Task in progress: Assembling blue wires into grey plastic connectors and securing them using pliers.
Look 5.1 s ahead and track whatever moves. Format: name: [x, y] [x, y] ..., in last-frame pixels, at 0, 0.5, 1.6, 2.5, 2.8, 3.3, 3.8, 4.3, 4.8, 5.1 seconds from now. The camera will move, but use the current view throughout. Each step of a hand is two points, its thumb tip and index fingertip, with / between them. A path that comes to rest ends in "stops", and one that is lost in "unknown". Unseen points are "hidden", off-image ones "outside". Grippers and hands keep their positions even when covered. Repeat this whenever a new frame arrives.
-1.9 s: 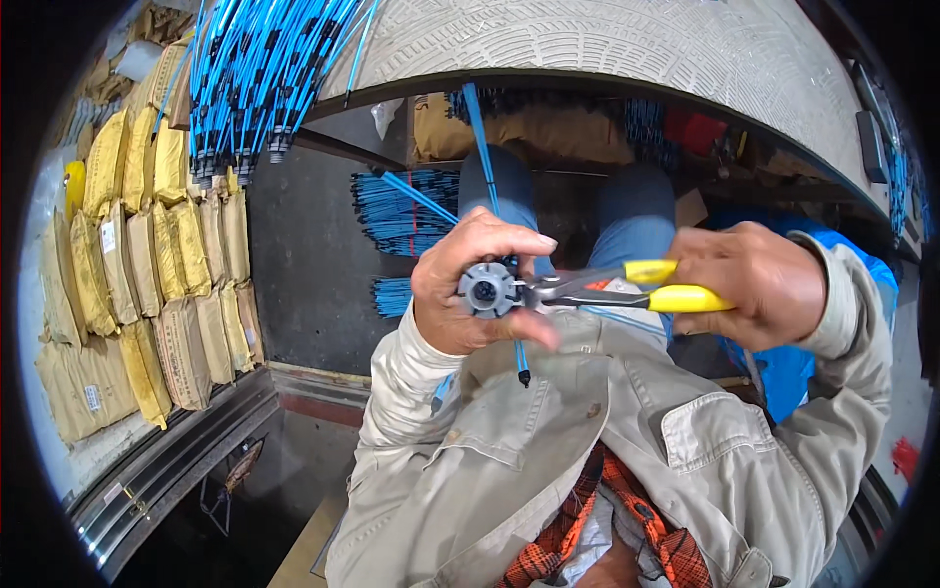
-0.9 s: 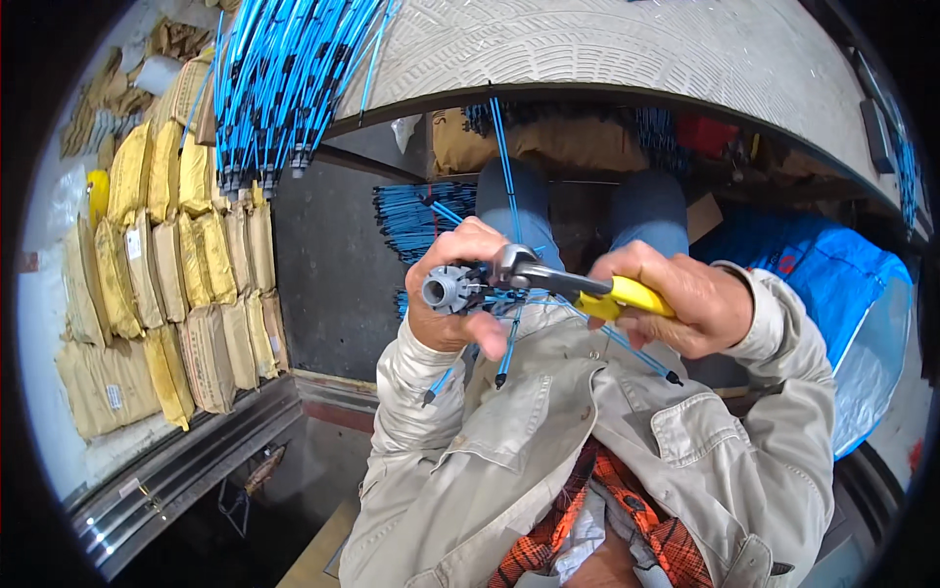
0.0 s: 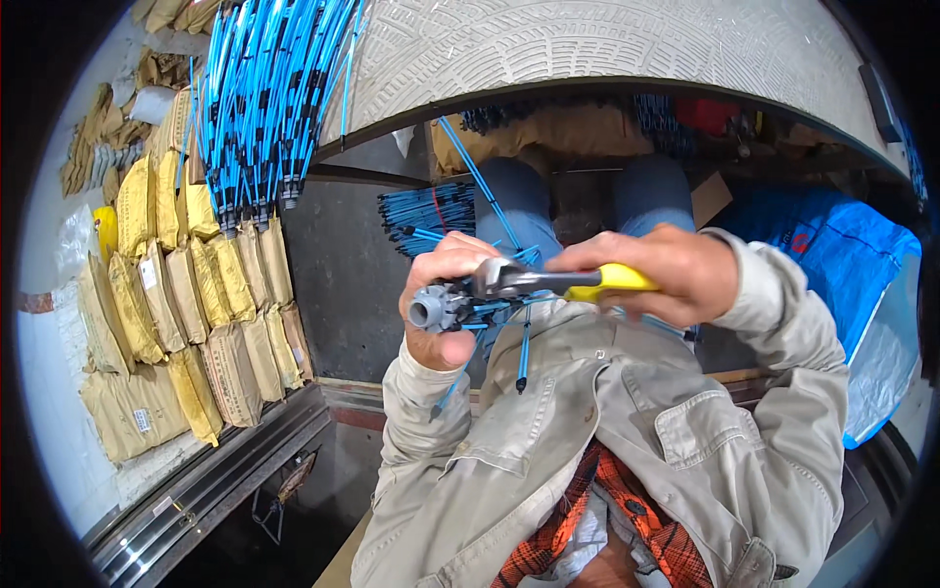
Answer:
yellow-handled pliers: [573, 281] [620, 277] [654, 23] stops
blue rib assembly with black tips: [470, 304] [506, 316] [503, 317] [578, 258] [588, 262] [556, 307] [527, 349] [524, 356] [559, 314] [560, 318]
left hand: [460, 375]/[480, 263] [517, 394]/[528, 287] [414, 258]/[437, 238] [563, 267]/[543, 215] [585, 254]/[571, 240] [530, 302]/[533, 310] [485, 345]/[493, 349] [521, 365]/[506, 357] [567, 316]/[544, 320] [570, 317]/[541, 323]
right hand: [630, 301]/[568, 267] [701, 277]/[634, 264] [511, 318]/[467, 292] [587, 239]/[576, 225] [586, 240]/[597, 239] [550, 287]/[562, 293] [556, 299]/[552, 301] [526, 350]/[534, 328] [561, 309]/[570, 283] [574, 318]/[577, 298]

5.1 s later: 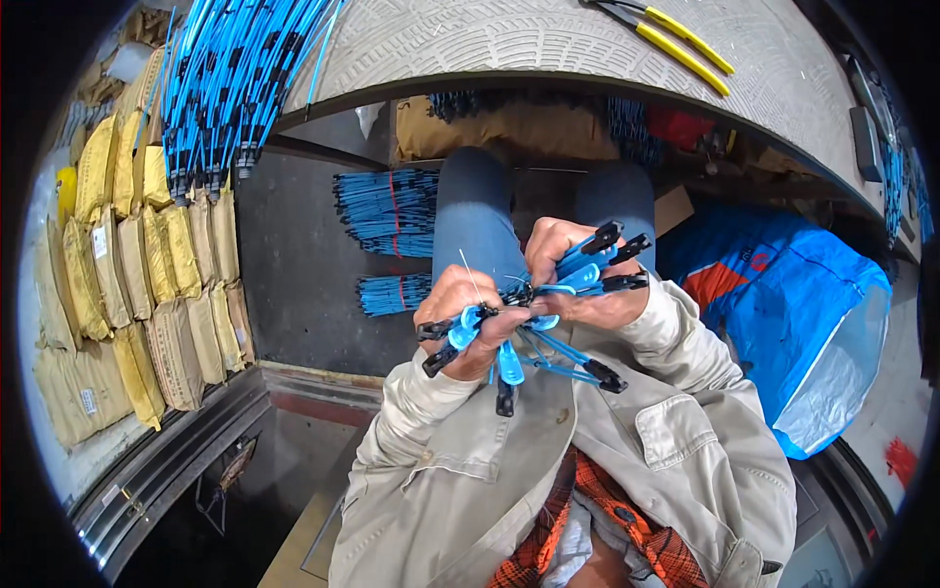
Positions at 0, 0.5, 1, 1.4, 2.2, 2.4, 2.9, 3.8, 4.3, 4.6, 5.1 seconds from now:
blue rib assembly with black tips: [521, 312] [530, 291] [529, 268] [513, 297] [527, 296] [520, 297] [514, 287] [515, 232] [507, 291] [533, 326] [529, 328]
grey slotted plastic connector: hidden hidden hidden hidden hidden hidden hidden hidden [501, 190] [525, 285] [547, 313]
left hand: [532, 311]/[501, 315] [518, 303]/[502, 309] [513, 271]/[511, 278] [484, 294]/[494, 289] [513, 305]/[504, 290] [509, 306]/[506, 273] [496, 302]/[516, 272] [498, 246]/[514, 222] [499, 306]/[509, 271] [524, 337]/[530, 302] [523, 341]/[532, 297]
right hand: [537, 313]/[543, 292] [519, 287]/[521, 275] [505, 258]/[513, 258] [518, 287]/[518, 284] [529, 270]/[533, 265] [520, 270]/[531, 260] [602, 303]/[540, 217] outside [570, 137]/[544, 114] [586, 230]/[560, 222] [588, 306]/[516, 260]

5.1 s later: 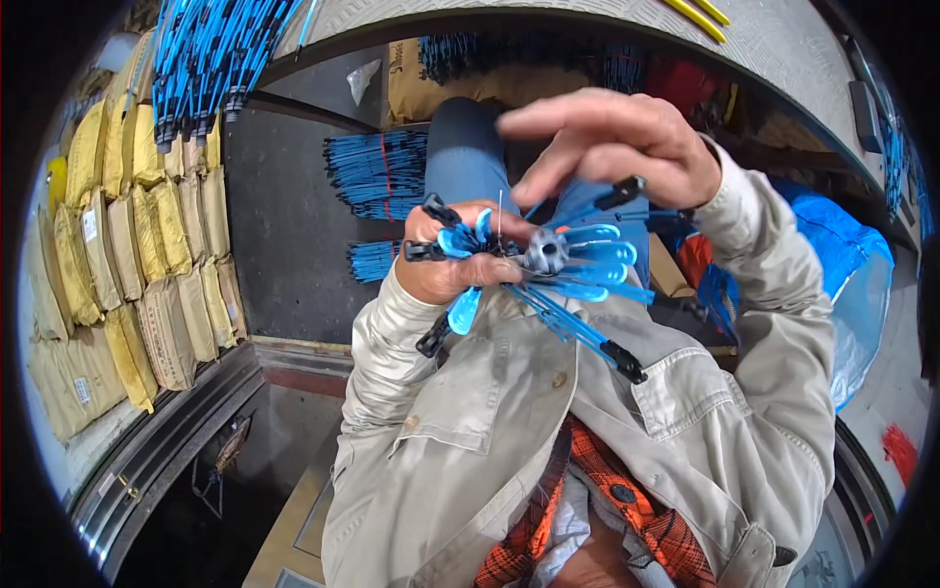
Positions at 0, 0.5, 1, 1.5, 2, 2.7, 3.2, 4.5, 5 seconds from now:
blue rib assembly with black tips: [526, 269] [550, 270] [546, 275] [539, 272] [535, 273] stops
grey slotted plastic connector: [545, 253] [552, 254] [549, 255] [535, 251] [535, 244] [534, 224] [532, 239] [526, 252] [532, 247]
left hand: [519, 283]/[528, 236] [542, 284]/[546, 238] [542, 270]/[539, 235] [544, 272]/[540, 231] [538, 276]/[521, 231] [535, 272]/[523, 248] [536, 271]/[519, 240] [521, 275]/[505, 243] [530, 276]/[521, 227]
right hand: [592, 224]/[513, 180] [577, 261]/[539, 194] [567, 256]/[548, 229] [555, 256]/[558, 240] [550, 259]/[559, 245] [549, 247]/[551, 230] [553, 237]/[546, 224] [551, 295]/[550, 257] [536, 293]/[554, 226]

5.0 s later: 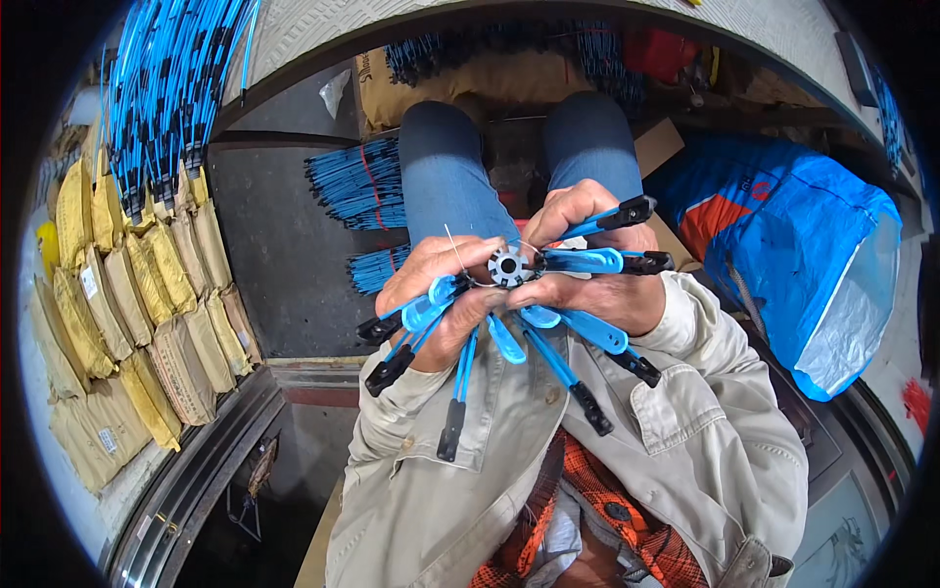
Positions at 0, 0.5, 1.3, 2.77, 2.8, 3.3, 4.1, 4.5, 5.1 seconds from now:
blue rib assembly with black tips: [511, 294] [523, 318] [496, 337] [470, 219] [475, 220] [477, 225] [461, 315] [470, 320] [475, 272]
grey slotted plastic connector: [508, 266] [526, 301] [504, 327] [475, 224] [478, 226] [493, 229] [454, 307] [465, 311] [470, 270]
left hand: [511, 296]/[494, 245] [469, 298]/[475, 224] [473, 337]/[463, 313] [475, 260]/[458, 203] [476, 262]/[462, 207] [506, 264]/[477, 212] [509, 334]/[479, 274] [514, 323]/[485, 279] [519, 272]/[502, 248]
right hand: [519, 314]/[528, 242] [537, 331]/[536, 286] [522, 358]/[516, 312] [473, 257]/[493, 210] [476, 259]/[499, 213] [477, 265]/[497, 210] [488, 316]/[501, 297] [491, 312]/[506, 291] outside

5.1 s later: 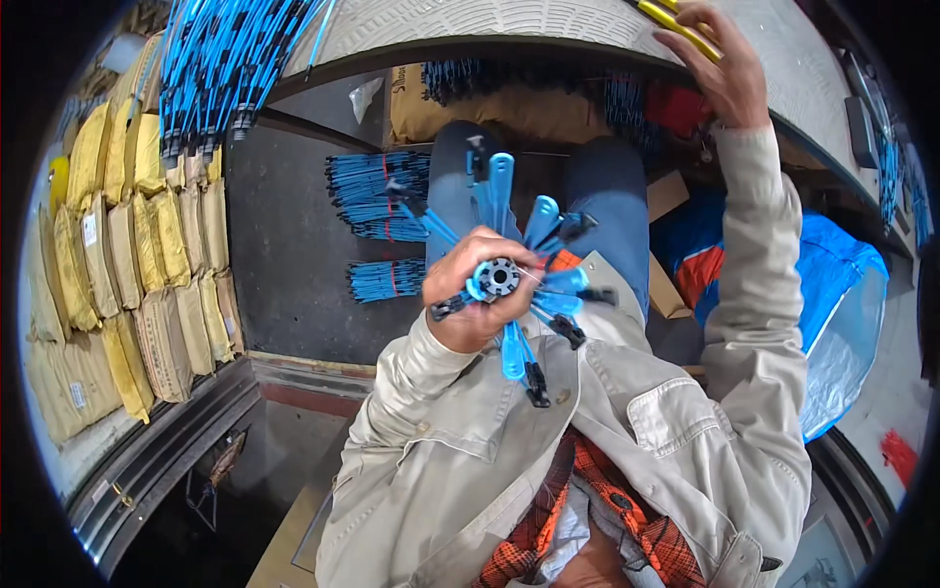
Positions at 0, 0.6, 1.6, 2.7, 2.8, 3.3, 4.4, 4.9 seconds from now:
yellow-handled pliers: [673, 21] [641, 239] [614, 212] [604, 251] [604, 251] [618, 301] [589, 265] [611, 283]
blue rib assembly with black tips: [502, 279] [492, 280] [518, 307] [501, 287] [501, 288] [520, 305] [474, 281] [481, 297]
grey slotted plastic connector: [498, 276] [488, 277] [516, 306] [495, 284] [497, 284] [521, 302] [466, 281] [475, 302]
left hand: [541, 285]/[533, 259] [537, 306]/[536, 264] [538, 311]/[555, 271] [527, 297]/[549, 238] [528, 297]/[548, 238] [555, 348]/[573, 270] [525, 349]/[538, 260] [527, 365]/[534, 275]
right hand: [667, 31]/[674, 20] [655, 258]/[642, 228] [609, 173]/[589, 168] [609, 225]/[615, 207] [611, 231]/[617, 210] [651, 309]/[646, 274] [620, 318]/[592, 249] [625, 342]/[595, 279]

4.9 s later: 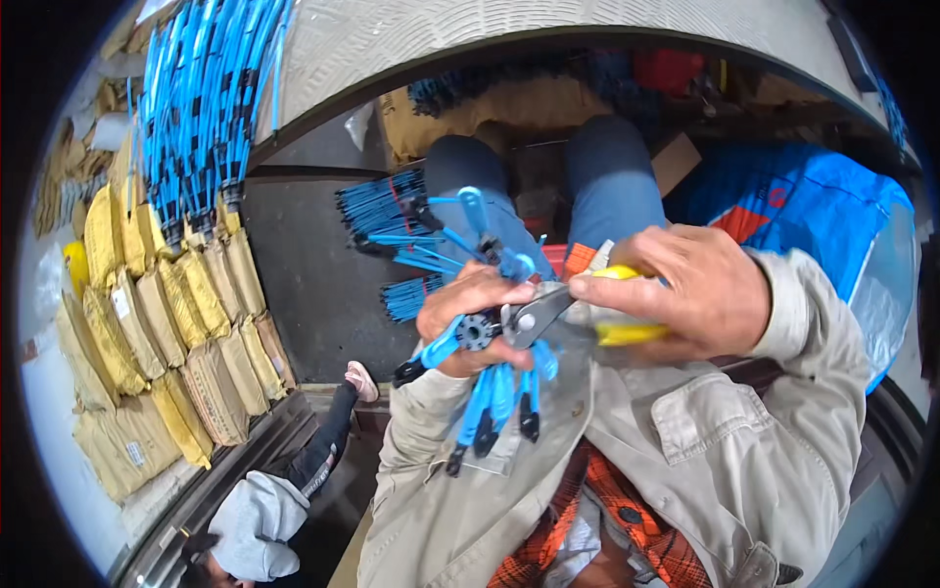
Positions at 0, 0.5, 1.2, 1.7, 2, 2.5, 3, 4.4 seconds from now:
yellow-handled pliers: [590, 306] [580, 307] [565, 268] [586, 281] [610, 272] [693, 34] outside outside
blue rib assembly with black tips: [479, 326] [490, 319] [516, 300] [532, 287] [542, 284] [535, 165] [473, 92] [280, 72]
grey slotted plastic connector: [474, 332] [479, 327] [492, 315] [502, 308] [515, 304] [488, 199] [344, 140] hidden
right hand: [635, 346]/[591, 287] [659, 324]/[616, 299] [587, 265]/[590, 245] [635, 284]/[648, 255] [674, 289]/[674, 248] [710, 80]/[717, 54] [550, 203]/[523, 59] [287, 40]/[309, 49]

